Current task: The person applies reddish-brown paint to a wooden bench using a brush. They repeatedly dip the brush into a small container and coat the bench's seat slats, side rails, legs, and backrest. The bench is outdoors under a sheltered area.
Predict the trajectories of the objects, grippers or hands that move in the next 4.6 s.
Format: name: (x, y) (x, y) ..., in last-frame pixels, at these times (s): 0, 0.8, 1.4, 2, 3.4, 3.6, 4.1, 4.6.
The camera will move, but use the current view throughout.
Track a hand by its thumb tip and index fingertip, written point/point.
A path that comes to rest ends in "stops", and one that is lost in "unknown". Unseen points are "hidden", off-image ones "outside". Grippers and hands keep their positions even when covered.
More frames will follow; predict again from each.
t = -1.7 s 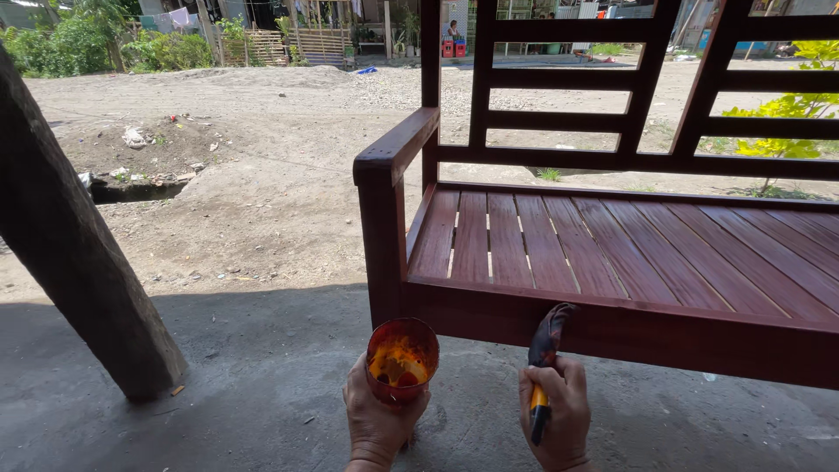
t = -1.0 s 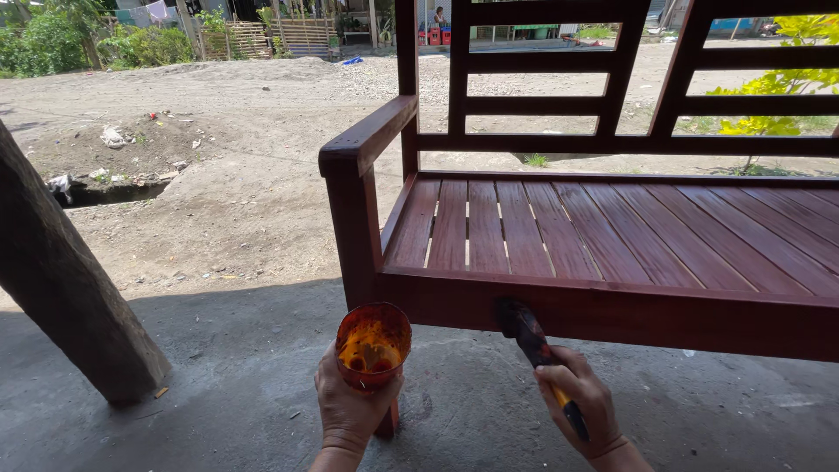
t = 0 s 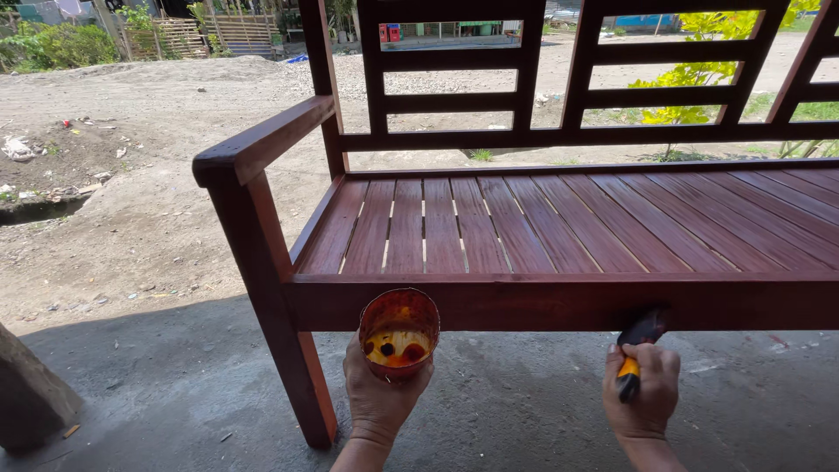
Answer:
small paint-stained plastic cup: (399, 333) (259, 351) (297, 328) (364, 319) (309, 327) (358, 322) (587, 322) (667, 348)
paintbrush with yellow and black handle: (634, 351) (324, 379) (418, 357) (702, 361) (370, 333) (504, 329) (807, 343) outside
left hand: (432, 364)/(379, 324) (299, 378)/(225, 349) (336, 358)/(269, 322) (398, 348)/(341, 309) (343, 357)/(282, 317) (391, 351)/(334, 312) (618, 353)/(556, 308) (708, 383)/(634, 331)
right hand: (612, 348)/(626, 351) (317, 393)/(320, 388) (414, 370)/(416, 366) (678, 355)/(690, 365) (373, 353)/(372, 344) (497, 339)/(498, 332) (799, 350)/(810, 342) outside

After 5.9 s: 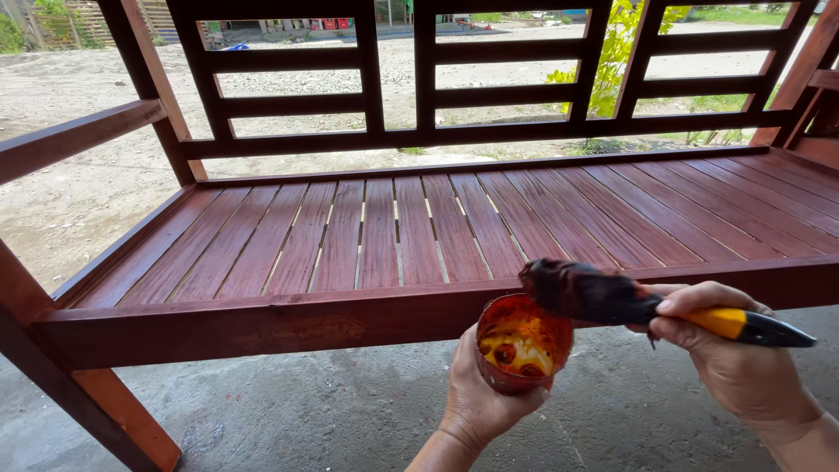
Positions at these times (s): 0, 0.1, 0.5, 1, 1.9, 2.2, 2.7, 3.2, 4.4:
small paint-stained plastic cup: (522, 344) (493, 336) (458, 324) (545, 299) (366, 326) (360, 322) (528, 288) (524, 286) (268, 302)
paintbrush with yellow and black handle: (655, 309) (691, 302) (584, 325) outside (476, 359) (450, 371) (757, 339) (824, 332) (336, 393)
left hand: (546, 387)/(498, 321) (523, 377)/(469, 319) (493, 355)/(433, 315) (579, 332)/(524, 289) (411, 353)/(337, 322) (404, 351)/(332, 319) (564, 321)/(508, 280) (561, 318)/(502, 278) (318, 332)/(235, 300)
right hand: (660, 329)/(657, 313) (692, 319)/(695, 307) (583, 338)/(584, 332) (806, 313)/(814, 313) (457, 370)/(463, 367) (445, 383)/(447, 379) (740, 344)/(751, 338) (801, 316)/(812, 328) (302, 386)/(308, 379)

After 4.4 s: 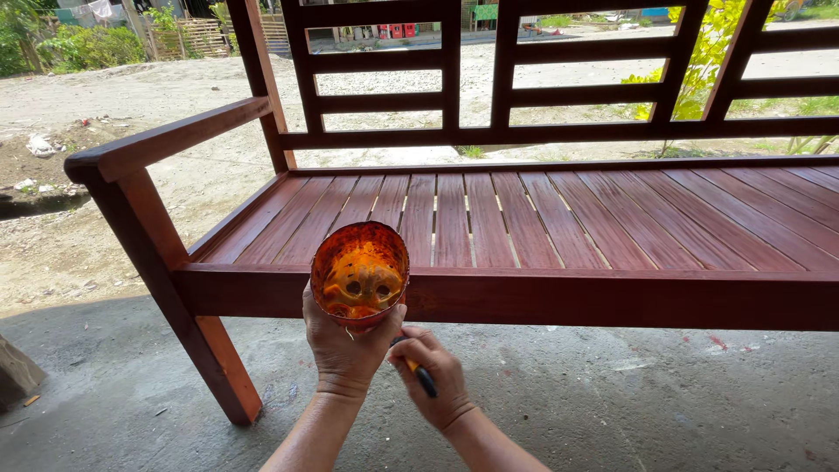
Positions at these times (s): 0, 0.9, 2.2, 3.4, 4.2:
small paint-stained plastic cup: (359, 274) (791, 266) (771, 346) outside outside
paintbrush with yellow and black handle: (412, 363) outside outside outside outside
left hand: (400, 306)/(333, 270) (826, 306)/(766, 255) (791, 384)/(729, 313) outside outside
right hand: (383, 353)/(388, 347) outside outside outside outside

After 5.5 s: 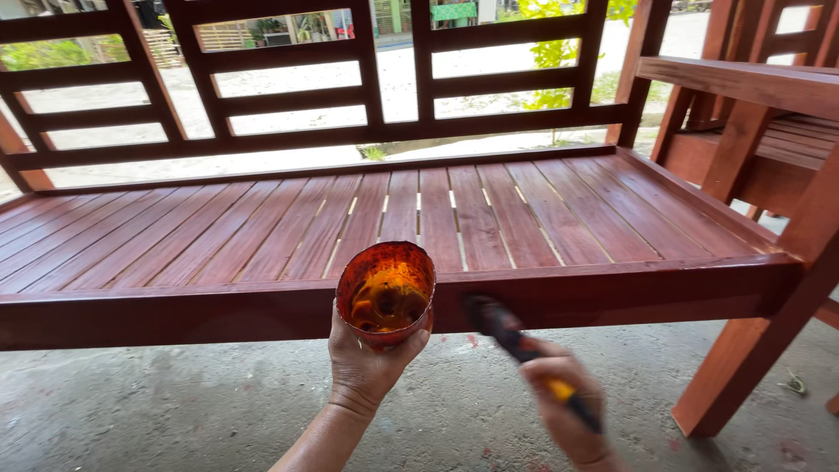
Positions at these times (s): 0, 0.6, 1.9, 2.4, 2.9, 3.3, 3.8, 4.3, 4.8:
small paint-stained plastic cup: (385, 292) (427, 305) (442, 282) (395, 275) (128, 337) outside outside outside outside
paintbrush with yellow and black handle: (532, 361) (764, 369) outside (722, 237) (308, 266) (95, 274) outside (56, 352) (69, 361)
left hand: (431, 332)/(384, 287) (471, 344)/(424, 297) (489, 319)/(441, 272) (438, 311)/(374, 267) (172, 368)/(87, 334) (3, 405)/outside outside outside outside
right hand: (522, 374)/(523, 367) (748, 367)/(762, 376) (823, 354)/(834, 358) (700, 245)/(700, 240) (292, 270)/(294, 268) (80, 280)/(84, 276) outside (51, 366)/(44, 360) (58, 379)/(55, 373)

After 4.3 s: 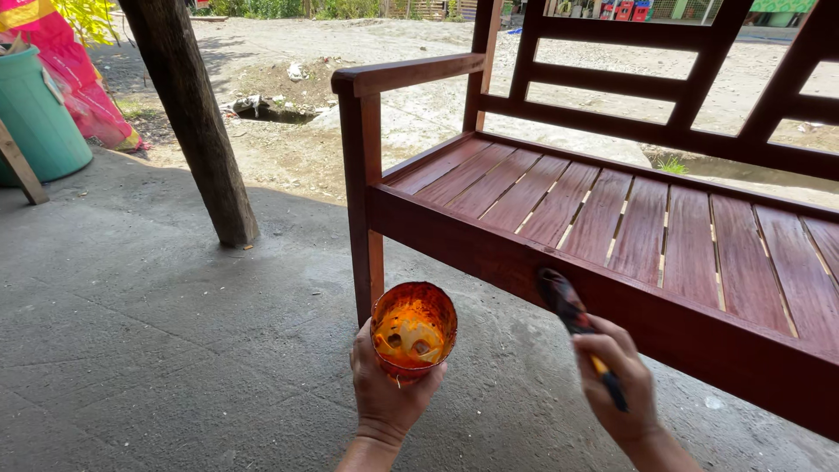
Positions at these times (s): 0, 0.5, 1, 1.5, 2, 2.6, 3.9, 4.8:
small paint-stained plastic cup: (413, 329) (441, 332) (427, 326) (646, 304) outside (557, 295) outside outside
paintbrush with yellow and black handle: (582, 336) (562, 340) (487, 314) (759, 440) outside (650, 425) hidden outside
left hand: (442, 367)/(378, 317) (472, 369)/(411, 324) (459, 359)/(393, 317) (676, 359)/(605, 284) outside (599, 347)/(527, 284) outside outside
right hand: (569, 346)/(571, 339) (540, 348)/(551, 347) (473, 319)/(480, 315) (740, 449)/(759, 446) outside (615, 405)/(629, 408) outside outside

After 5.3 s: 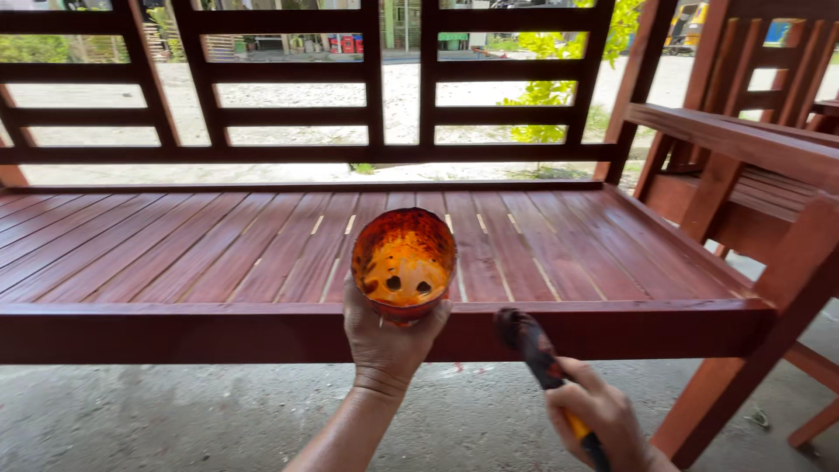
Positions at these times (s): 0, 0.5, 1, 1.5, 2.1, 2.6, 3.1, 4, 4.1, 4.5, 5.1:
small paint-stained plastic cup: (404, 262) (648, 264) (659, 279) (745, 321) (765, 375) (657, 423) (647, 422) (620, 442) (621, 442) (625, 431) (682, 415)
paintbrush with yellow and black handle: (554, 384) outside (723, 255) (808, 301) outside (748, 466) (702, 437) outside outside outside (736, 434)
left hand: (445, 298)/(385, 255) (676, 307)/(603, 242) (679, 321)/(620, 248) (756, 375)/(697, 285) (787, 436)/(733, 344) outside/(620, 392) outside/(614, 385) outside/(589, 408) outside/(592, 408) outside/(594, 394) (692, 469)/(647, 371)
right hand: (549, 401)/(557, 395) (838, 302)/outside (727, 289)/(705, 277) (811, 325)/(791, 326) outside outside/(736, 463) (682, 468)/(677, 453) outside outside outside/(664, 457) (731, 434)/(728, 414)

